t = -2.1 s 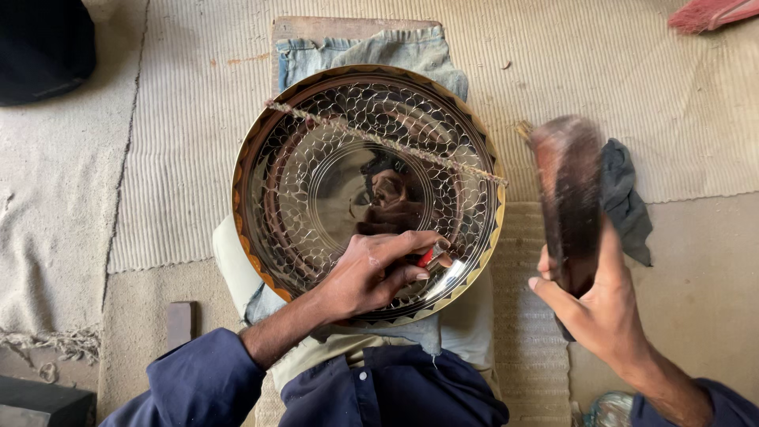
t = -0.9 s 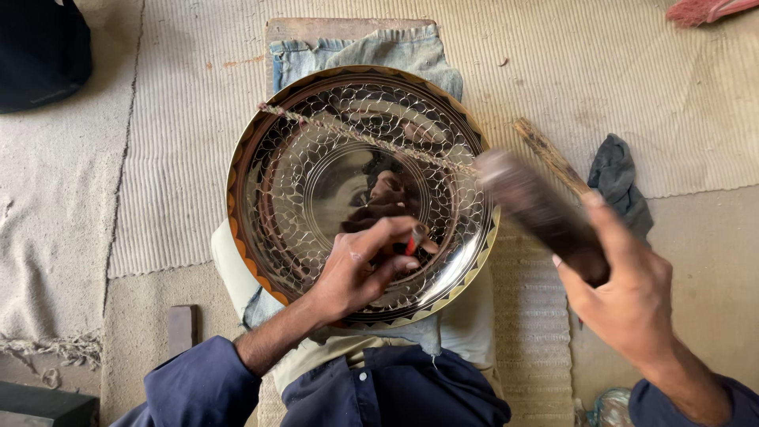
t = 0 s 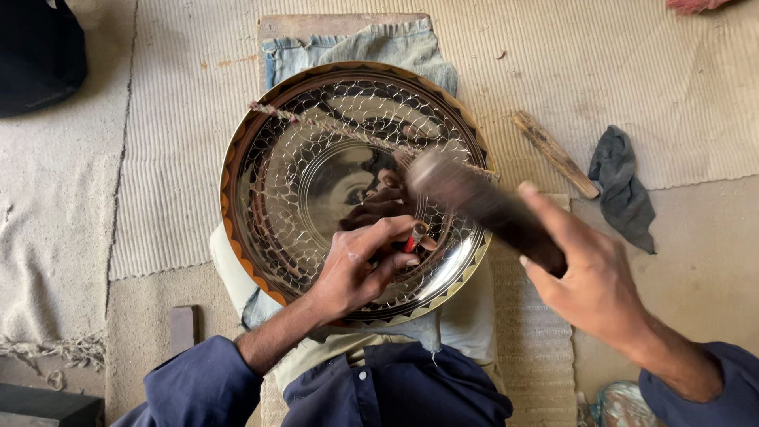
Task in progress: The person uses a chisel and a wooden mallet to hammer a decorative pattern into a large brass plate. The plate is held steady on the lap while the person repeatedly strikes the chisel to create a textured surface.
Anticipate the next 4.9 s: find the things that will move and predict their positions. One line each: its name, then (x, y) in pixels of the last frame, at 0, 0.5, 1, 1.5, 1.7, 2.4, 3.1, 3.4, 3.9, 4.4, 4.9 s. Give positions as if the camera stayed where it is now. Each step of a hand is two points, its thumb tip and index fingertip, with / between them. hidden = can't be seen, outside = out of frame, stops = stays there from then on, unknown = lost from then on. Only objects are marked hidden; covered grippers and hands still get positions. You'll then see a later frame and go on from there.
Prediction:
dark wooden mallet: (489, 211) (543, 185) (566, 187) (542, 197) (514, 216) (499, 246) (610, 256) (665, 298) (540, 237) (510, 245) (622, 218)
small chisel with red band: (415, 238) (414, 239) (415, 241) (414, 248) (417, 247) (411, 247) (424, 252) (427, 256) (429, 255) (429, 253) (427, 246)
left hand: (411, 261)/(414, 221) (410, 260)/(413, 221) (410, 263)/(414, 220) (410, 267)/(418, 226) (415, 269)/(420, 229) (415, 264)/(425, 229) (421, 273)/(436, 230) (421, 276)/(442, 235) (425, 277)/(444, 236) (424, 274)/(440, 232) (423, 266)/(439, 224)
right hand: (525, 256)/(532, 186) (524, 250)/(550, 164) (534, 253)/(569, 178) (526, 263)/(552, 189) (531, 271)/(537, 201) (537, 278)/(522, 221) (532, 298)/(577, 277) (570, 291)/(646, 272) (542, 281)/(564, 228) (550, 283)/(548, 228) (563, 269)/(616, 215)

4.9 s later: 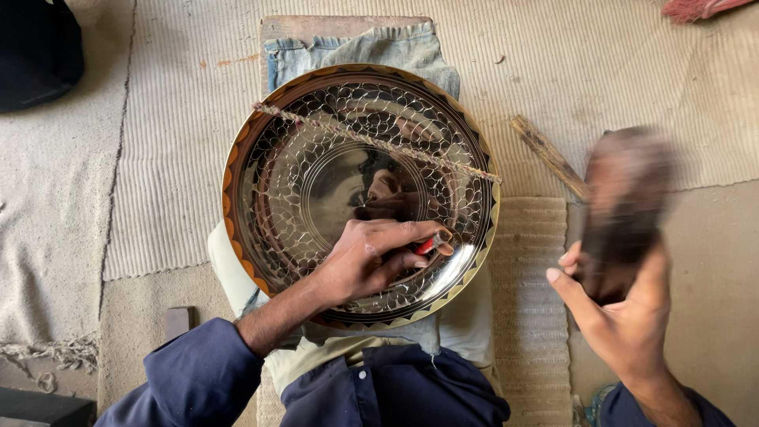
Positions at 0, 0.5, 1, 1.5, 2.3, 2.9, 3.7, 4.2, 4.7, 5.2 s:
dark wooden mallet: (620, 219) (514, 234) (555, 211) (508, 223) (529, 214) (539, 216) (547, 276) (676, 275) (555, 247) (537, 236)
small chisel with red band: (428, 246) (428, 247) (428, 244) (428, 240) (425, 244) (425, 245) (438, 244) (444, 258) stops
left hand: (424, 265)/(440, 223) (426, 267)/(441, 223) (424, 266)/(438, 224) (421, 261)/(434, 219) (420, 262)/(435, 223) (418, 264)/(433, 226) (440, 269)/(446, 223) (433, 279)/(453, 241) stops
right hand: (562, 269)/(614, 217) (535, 274)/(548, 217) (538, 270)/(564, 199) (546, 263)/(543, 205) (538, 264)/(560, 198) (533, 278)/(554, 200) (480, 292)/(509, 270) (584, 306)/(678, 270) (549, 297)/(575, 237) (547, 277)/(575, 229)

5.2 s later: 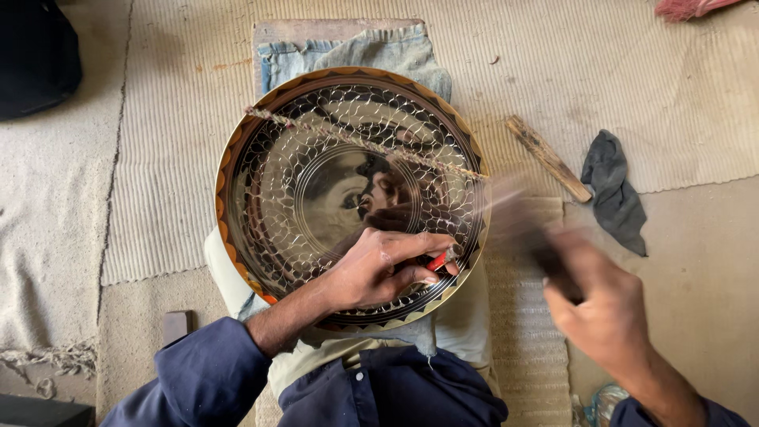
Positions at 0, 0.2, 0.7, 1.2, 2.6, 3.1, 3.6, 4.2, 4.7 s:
dark wooden mallet: (531, 235) (606, 213) (549, 222) (507, 255) (520, 235) (497, 255) (538, 223) (545, 196) (541, 200)
small chisel with red band: (440, 261) (439, 260) (440, 261) (435, 261) (429, 258) (427, 263) (431, 243) stops
left hand: (430, 279)/(449, 239) (425, 280)/(449, 240) (424, 277)/(449, 239) (424, 278)/(451, 242) (426, 280)/(437, 237) (425, 280)/(441, 250) (433, 271)/(435, 227) stops
right hand: (541, 276)/(568, 228) (542, 282)/(570, 229) (543, 275)/(570, 212) (551, 283)/(553, 231) (550, 268)/(568, 213) (538, 282)/(536, 225) (572, 254)/(582, 203) (536, 261)/(551, 190) (544, 256)/(564, 184)

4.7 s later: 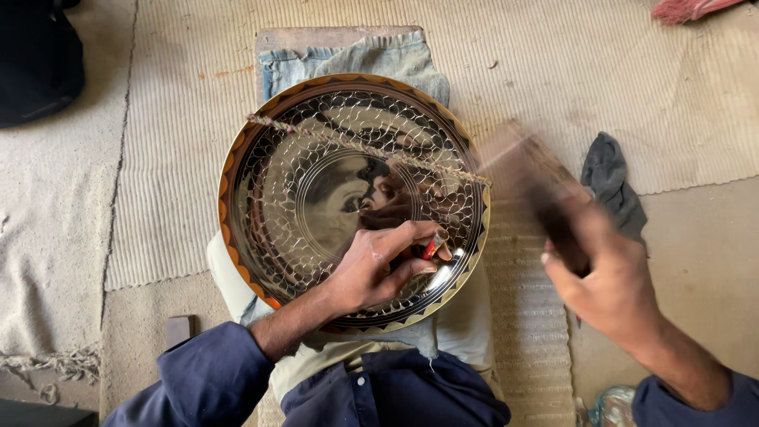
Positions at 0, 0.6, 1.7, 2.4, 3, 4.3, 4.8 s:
dark wooden mallet: (540, 202) (514, 222) (496, 231) (496, 238) (532, 213) (539, 226) (522, 265)
small chisel with red band: (433, 247) (430, 249) (423, 245) (423, 250) (427, 247) (426, 252) (420, 257)
right hand: (543, 258)/(562, 186) (546, 259)/(541, 197) (542, 246)/(520, 198) (534, 258)/(528, 200) (533, 264)/(547, 197) (542, 275)/(548, 215) (559, 285)/(551, 225)

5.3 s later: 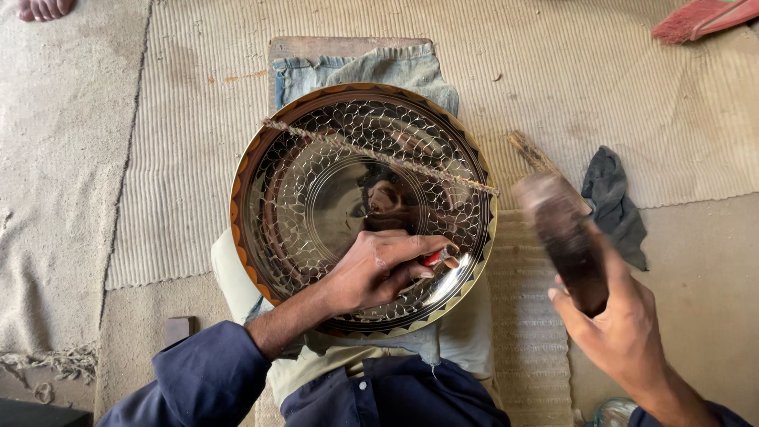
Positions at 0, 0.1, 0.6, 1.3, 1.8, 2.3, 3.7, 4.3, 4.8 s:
dark wooden mallet: (567, 243) (533, 273) (546, 256) (538, 283) (632, 230) (533, 216) (507, 225) (506, 223) (540, 200)
small chisel with red band: (435, 257) (431, 260) (435, 259) (411, 232) (423, 239) stops
left hand: (428, 276)/(446, 240) (431, 276)/(448, 243) (425, 275)/(444, 240) (418, 255)/(419, 211) (423, 262)/(428, 218) stops
right hand: (558, 291)/(568, 235) (559, 291)/(560, 236) (567, 291)/(560, 237) (475, 299)/(494, 286) (557, 287)/(637, 235) (548, 264)/(549, 207) (542, 257)/(534, 203) (544, 253)/(537, 198) (542, 255)/(537, 190)

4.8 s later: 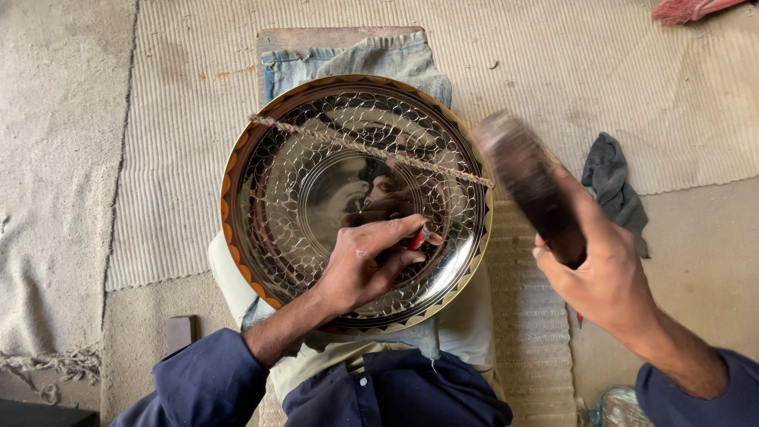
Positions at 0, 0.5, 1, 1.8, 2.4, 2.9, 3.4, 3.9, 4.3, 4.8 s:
dark wooden mallet: (536, 192) (508, 234) (506, 230) (531, 182) (503, 225) (520, 197) (539, 249) (601, 239) (495, 232) (520, 210)
small chisel with red band: (419, 238) (416, 244) (413, 242) (416, 239) (414, 241) (415, 240) (411, 219) (426, 236) stops
left hand: (416, 259)/(420, 217) (417, 261)/(425, 230) (417, 259)/(424, 226) (414, 259)/(418, 220) (413, 257)/(417, 220) (411, 257)/(419, 220) (415, 242)/(420, 202) (425, 258)/(433, 222) (424, 259)/(433, 222) (427, 254)/(436, 215)
right hand: (539, 248)/(532, 182) (532, 250)/(527, 191) (533, 244)/(513, 191) (533, 243)/(527, 182) (531, 243)/(511, 186) (535, 249)/(525, 181) (491, 280)/(512, 259) (542, 283)/(605, 241) (541, 272)/(534, 218) (540, 261)/(554, 194)

